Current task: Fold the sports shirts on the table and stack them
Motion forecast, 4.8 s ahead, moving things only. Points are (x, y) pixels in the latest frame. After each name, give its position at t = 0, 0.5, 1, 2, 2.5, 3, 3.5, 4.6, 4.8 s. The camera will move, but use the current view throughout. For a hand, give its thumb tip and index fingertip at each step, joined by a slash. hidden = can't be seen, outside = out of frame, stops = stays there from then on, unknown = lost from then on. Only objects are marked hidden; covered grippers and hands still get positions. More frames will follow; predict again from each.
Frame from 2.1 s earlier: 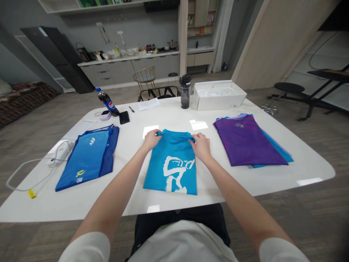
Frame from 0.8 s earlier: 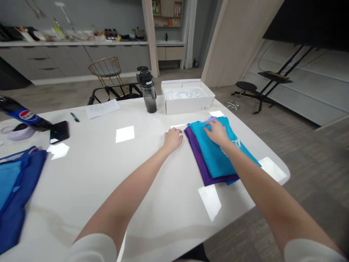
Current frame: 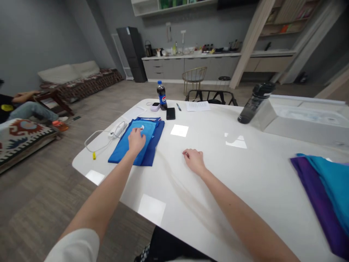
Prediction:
blue Yantai Marathon shirt: (133, 143) (136, 143) (144, 141) (232, 192) (224, 194) (227, 186) (215, 182) (206, 171) (204, 171)
left hand: (144, 136)/(144, 130) (136, 131)/(135, 132) (173, 139)/(175, 141) (251, 159)/(242, 149) (237, 160)/(237, 154) (208, 131)/(208, 132) (202, 139)/(202, 135) (170, 126)/(169, 121) (183, 136)/(187, 137)
right hand: (187, 154)/(185, 155) (184, 152)/(182, 152) (184, 151)/(190, 139) (245, 219)/(241, 215) (243, 152)/(246, 160) (238, 154)/(242, 159) (232, 158)/(240, 158) (207, 144)/(208, 144) (199, 139)/(199, 136)

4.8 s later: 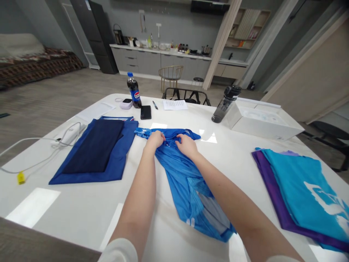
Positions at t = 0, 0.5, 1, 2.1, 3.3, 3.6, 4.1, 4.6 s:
blue Yantai Marathon shirt: (183, 176) (185, 176) (188, 177) (194, 172) (195, 168) (197, 164) (197, 175) (187, 194)
left hand: (160, 139)/(164, 139) (163, 141)/(164, 130) (169, 139)/(173, 135) (175, 137)/(172, 132) (205, 168)/(204, 160) (209, 192)/(209, 181) (170, 193)/(178, 192) (160, 247)/(160, 231)
right hand: (177, 142)/(177, 138) (183, 135)/(183, 131) (199, 134)/(199, 134) (221, 142)/(220, 141) (209, 161)/(206, 158) (215, 182)/(214, 180) (226, 211)/(224, 208) (236, 246)/(230, 241)

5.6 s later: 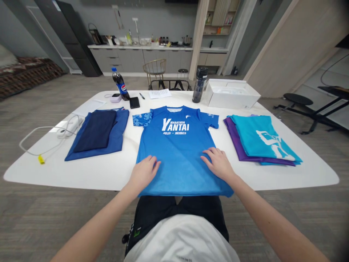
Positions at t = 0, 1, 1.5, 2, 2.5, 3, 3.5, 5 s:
blue Yantai Marathon shirt: (177, 149) (178, 152) (178, 145) (179, 139) (180, 145) stops
left hand: (159, 162)/(156, 162) (147, 114)/(146, 112) (144, 110)/(142, 112) (161, 107)/(159, 105) (176, 133)/(176, 126) (178, 164)/(183, 156) (178, 153)/(182, 146) (191, 108)/(192, 108)
right hand: (201, 157)/(201, 151) (205, 113)/(206, 112) (210, 111)/(212, 112) (197, 106)/(199, 106) (190, 130)/(191, 123) (197, 162)/(190, 154) (197, 151)/(193, 146) (215, 112)/(217, 112)

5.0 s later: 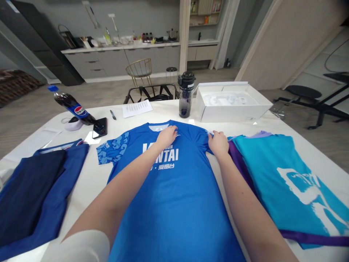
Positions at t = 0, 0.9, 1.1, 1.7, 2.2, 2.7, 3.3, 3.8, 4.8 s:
blue Yantai Marathon shirt: (169, 186) (170, 184) (158, 193) (154, 190) (151, 192) (148, 212) (151, 209) (148, 214) (143, 221)
left hand: (177, 132)/(178, 130) (174, 119)/(176, 118) unknown
right hand: (211, 135)/(214, 132) (172, 125)/(179, 130) (148, 121)/(149, 126) (161, 125)/(162, 125) (161, 127)/(164, 125) (156, 192)/(161, 186) (205, 250)/(210, 244) outside outside

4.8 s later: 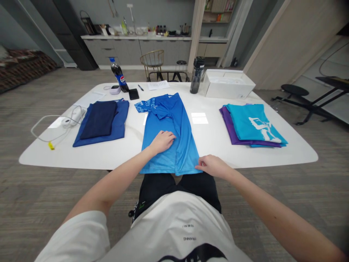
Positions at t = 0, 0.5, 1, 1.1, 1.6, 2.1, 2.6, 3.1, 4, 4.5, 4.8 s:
blue Yantai Marathon shirt: (170, 135) (169, 136) (168, 133) (169, 132) (169, 131) (168, 129) (174, 129) (174, 130) (173, 133) (174, 136) (175, 135)
left hand: (173, 140)/(176, 138) (163, 106)/(161, 104) (164, 101)/(160, 104) (163, 99)/(161, 102) (149, 99)/(147, 99) (142, 96)/(140, 99) (175, 91)/(176, 92) (169, 96)/(170, 96) (169, 111)/(169, 106) (163, 131)/(160, 134) (157, 148)/(154, 150)
right hand: (196, 167)/(201, 168) (186, 124)/(188, 128) (177, 94)/(177, 93) (178, 94)/(179, 95) (175, 91)/(175, 91) (159, 96)/(159, 96) (180, 90)/(180, 93) (180, 104)/(183, 105) (174, 105)/(175, 103) (169, 126)/(165, 125) (164, 136)/(162, 135)

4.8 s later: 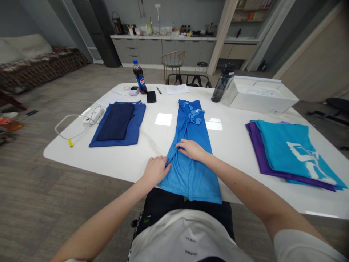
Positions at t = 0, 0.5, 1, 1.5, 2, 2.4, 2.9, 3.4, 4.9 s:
blue Yantai Marathon shirt: (191, 151) (194, 152) (195, 150) (197, 149) (195, 122) (192, 124) (192, 121) (191, 116) (196, 161)
left hand: (170, 164)/(166, 165) (183, 189)/(191, 186) (178, 176)/(190, 182) (182, 184)/(184, 188) (187, 110)/(186, 112) (183, 110)/(183, 108) (188, 103)/(189, 100) (191, 120)/(191, 115) (190, 132)/(188, 131)
right hand: (179, 150)/(176, 148) (194, 151)/(190, 152) (203, 157)/(196, 156) (218, 190)/(220, 191) (209, 110)/(208, 116) (203, 111)/(204, 113) (195, 103)/(194, 100) (195, 119)/(194, 115) (207, 136)/(209, 135)

